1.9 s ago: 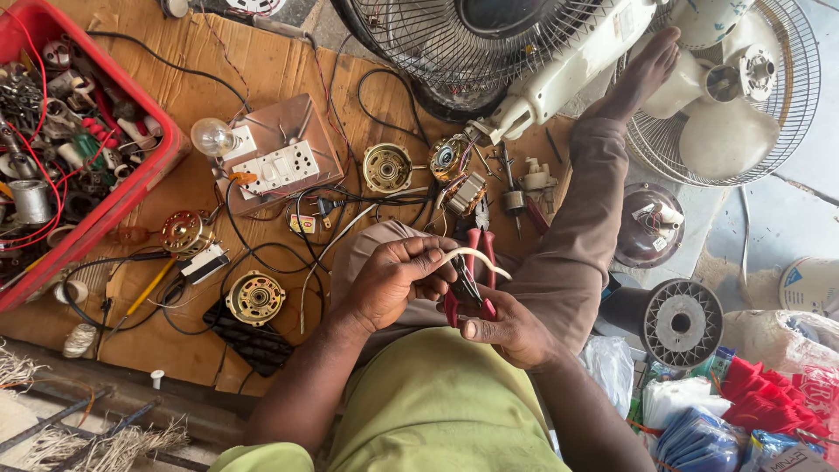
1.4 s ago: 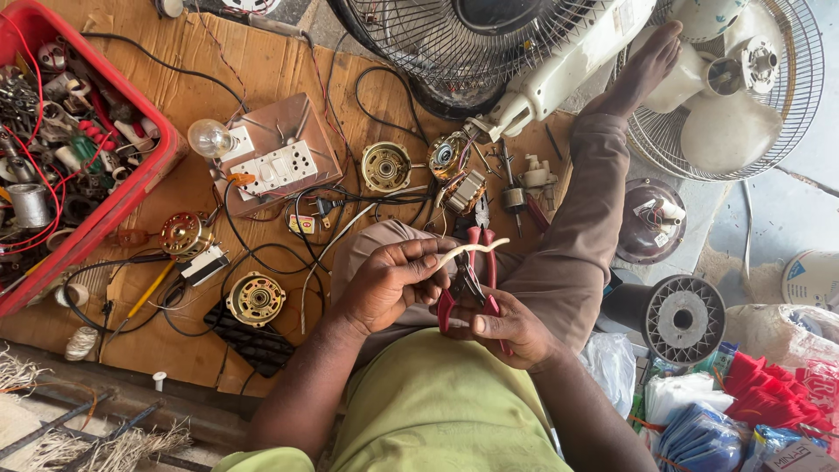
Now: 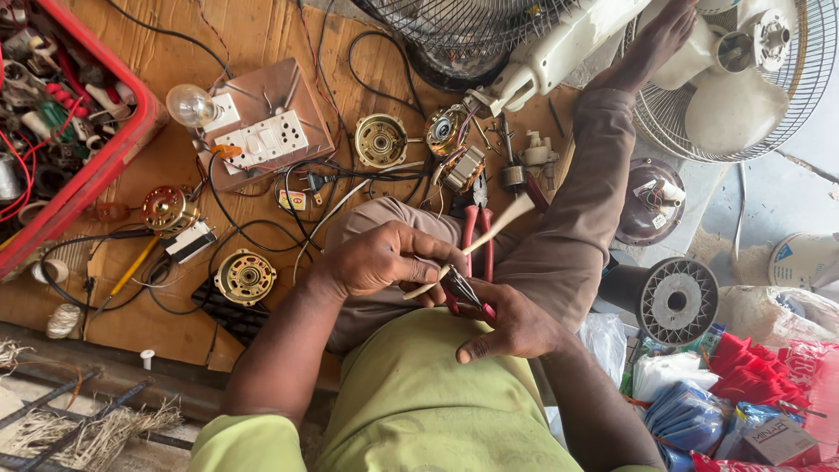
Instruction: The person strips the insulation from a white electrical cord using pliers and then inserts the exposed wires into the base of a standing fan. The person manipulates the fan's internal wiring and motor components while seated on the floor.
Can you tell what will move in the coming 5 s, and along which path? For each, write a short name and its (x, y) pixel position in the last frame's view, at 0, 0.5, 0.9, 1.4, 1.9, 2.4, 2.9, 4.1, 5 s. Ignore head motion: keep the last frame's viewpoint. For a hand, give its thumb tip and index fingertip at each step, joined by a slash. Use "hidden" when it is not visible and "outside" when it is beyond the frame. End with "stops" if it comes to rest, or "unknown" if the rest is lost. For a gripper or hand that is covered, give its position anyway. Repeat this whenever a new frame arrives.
white cord piece: (469, 249) (487, 270) (441, 243) (446, 247) (447, 240) (504, 219) (389, 191) (521, 216) (516, 212)
red-handled wire stripper pliers: (467, 296) (473, 299) (458, 287) (446, 291) (438, 292) (476, 274) (539, 317) (526, 359) (526, 359)
left hand: (437, 276)/(461, 269) (452, 296)/(477, 289) (422, 270)/(440, 261) (411, 278)/(431, 268) (409, 276)/(429, 265) (443, 260)/(474, 246) (369, 245)/(384, 220) (475, 123)/(470, 122) (479, 141)/(478, 147)
right hand: (460, 363)/(440, 299) (452, 334)/(449, 317) (465, 306)/(454, 295) (437, 319)/(432, 300) (429, 321)/(423, 286) (456, 336)/(453, 268) (508, 343)/(532, 280) (529, 211)/(520, 209) (519, 204)/(507, 199)

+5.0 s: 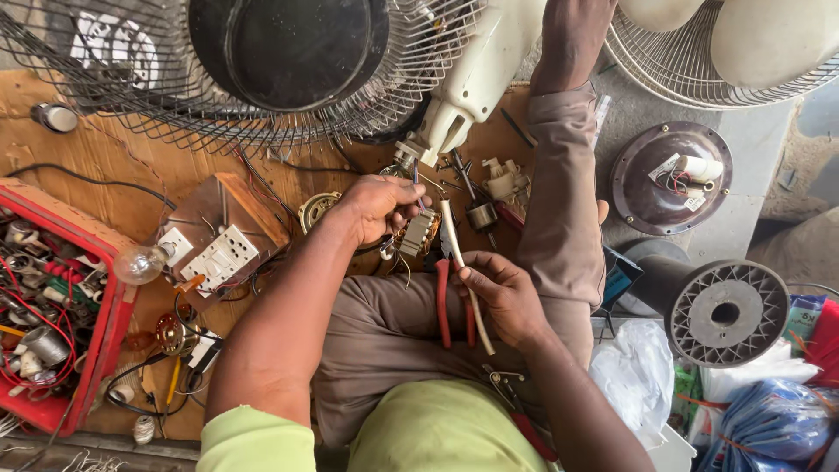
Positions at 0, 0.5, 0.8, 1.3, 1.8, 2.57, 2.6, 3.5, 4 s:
white cord piece: (465, 278) (465, 273) (464, 274) (465, 271) (462, 270) (459, 264) (459, 264) (442, 262) (440, 255)
right hand: (465, 271)/(457, 260) (464, 275)/(462, 269) (462, 275)/(461, 270) (467, 270)/(463, 263) (468, 269)/(461, 263) (458, 273)/(460, 257) (457, 274)/(460, 258) (446, 256)/(439, 250) (442, 247)/(440, 239)

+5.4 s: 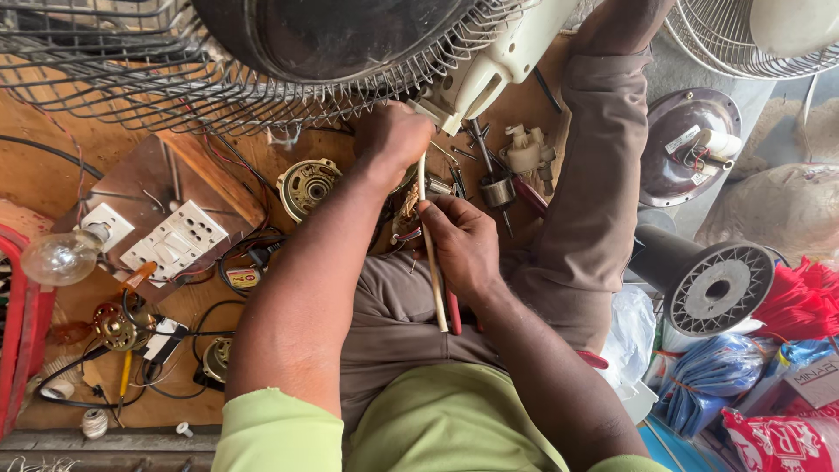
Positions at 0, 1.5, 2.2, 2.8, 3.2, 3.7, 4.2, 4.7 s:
white cord piece: (429, 239) (401, 223) (403, 226) (414, 218) (416, 204) (418, 202) (430, 271) hidden
white and blue fan column with brass motor housing: (505, 52) (505, 52) (505, 52) (468, 95) (452, 108) (445, 108) (490, 72) (556, 105)
left hand: (420, 126)/(421, 135) (423, 129)/(424, 138) (429, 131)/(427, 146) (407, 192)/(397, 180) (415, 225)/(407, 217) (398, 214)/(393, 215) (465, 186)/(450, 153) (573, 300)/(546, 225)
right hand: (424, 204)/(417, 205) (406, 177)/(406, 191) (454, 142)/(459, 138) (449, 142)/(447, 141) (445, 122)/(449, 125) (447, 127)/(448, 124) (508, 182)/(484, 154) (581, 300)/(555, 268)

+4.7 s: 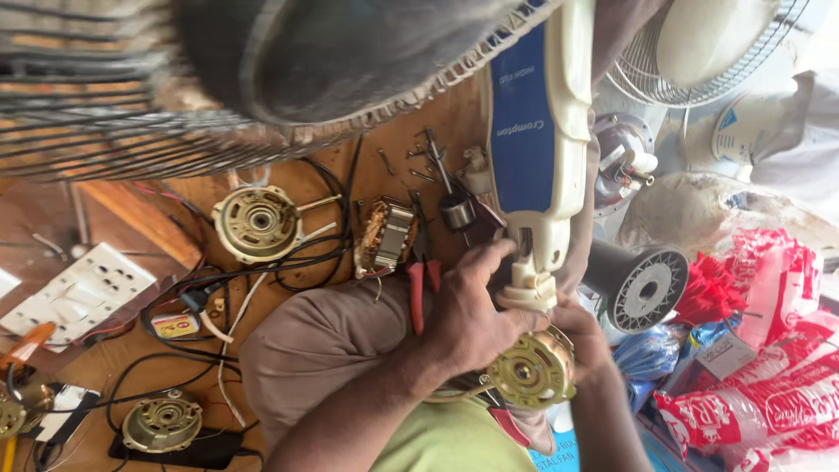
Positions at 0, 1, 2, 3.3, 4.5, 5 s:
white and blue fan column with brass motor housing: (540, 138) (537, 197) (526, 197) (525, 197) stops
left hand: (549, 319)/(518, 247) (603, 398)/(556, 340) (570, 385)/(548, 335) (566, 381)/(543, 333) (529, 314)/(525, 317) (530, 315)/(526, 320)
right hand: (544, 313)/(517, 283) (587, 384)/(574, 368) (586, 390)/(570, 375) (562, 372)/(567, 362) (553, 357)/(561, 356) (553, 355)/(561, 351)

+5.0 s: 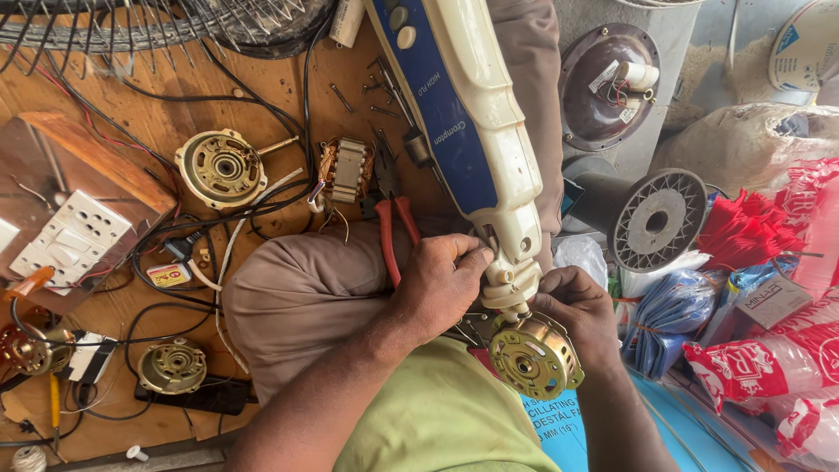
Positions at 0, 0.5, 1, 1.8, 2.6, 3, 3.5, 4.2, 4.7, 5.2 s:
white cord piece: hidden hidden hidden hidden hidden (519, 308) (529, 322) (525, 314) (529, 319) (533, 325)
white and blue fan column with brass motor housing: (464, 118) (462, 116) (462, 113) (464, 115) (480, 146) (493, 140) (518, 101) (526, 113) (516, 104) (531, 112)
left hand: (489, 250)/(492, 257) (486, 237)/(484, 251) (483, 239)/(483, 249) (494, 251)/(488, 229) (499, 261)/(489, 222) (505, 277)/(499, 237) (499, 278)/(487, 223) (499, 281)/(481, 227) (487, 275)/(468, 225) (494, 275)/(480, 224)
right hand: (534, 297)/(543, 292) (549, 276)/(544, 271) (552, 337)/(536, 323) (545, 352)/(533, 335) (542, 337)/(532, 311) (540, 315)/(526, 307) (558, 339)/(529, 331) (538, 328)/(523, 324) (529, 281)/(519, 311) (564, 285)/(516, 303)

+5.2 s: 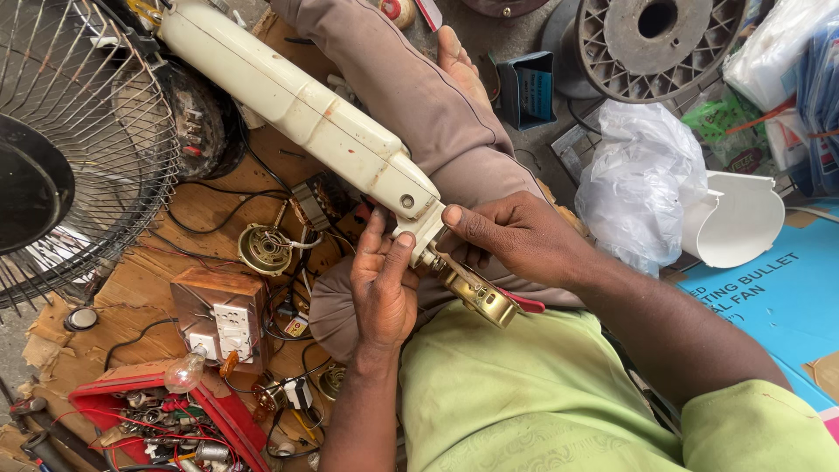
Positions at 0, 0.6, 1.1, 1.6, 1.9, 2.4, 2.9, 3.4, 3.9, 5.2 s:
white cord piece: (456, 266) (422, 269) (441, 257) (460, 246) (461, 228) (607, 212) (581, 219) (560, 225) (534, 222) (493, 242)
white and blue fan column with brass motor housing: (304, 111) (305, 114) (287, 136) (294, 132) (290, 138) (336, 101) (351, 91) (343, 101) (320, 111) (316, 123)
left hand: (404, 240)/(392, 197) (369, 228)/(372, 186) (385, 230)/(381, 194) (402, 231)/(408, 205) (383, 229)/(395, 210) (392, 231)/(409, 213) (398, 230)/(393, 192) (398, 195)/(415, 198) (388, 204)/(404, 215) (379, 209)/(393, 217)
right hand: (453, 216)/(443, 250) (455, 250)/(422, 244) (439, 320)/(407, 264) (480, 256)/(472, 233) (483, 237)/(480, 217) (650, 239)/(642, 210) (656, 229)/(642, 198) (594, 242)/(579, 222) (573, 233)/(560, 214) (538, 260)/(529, 247)

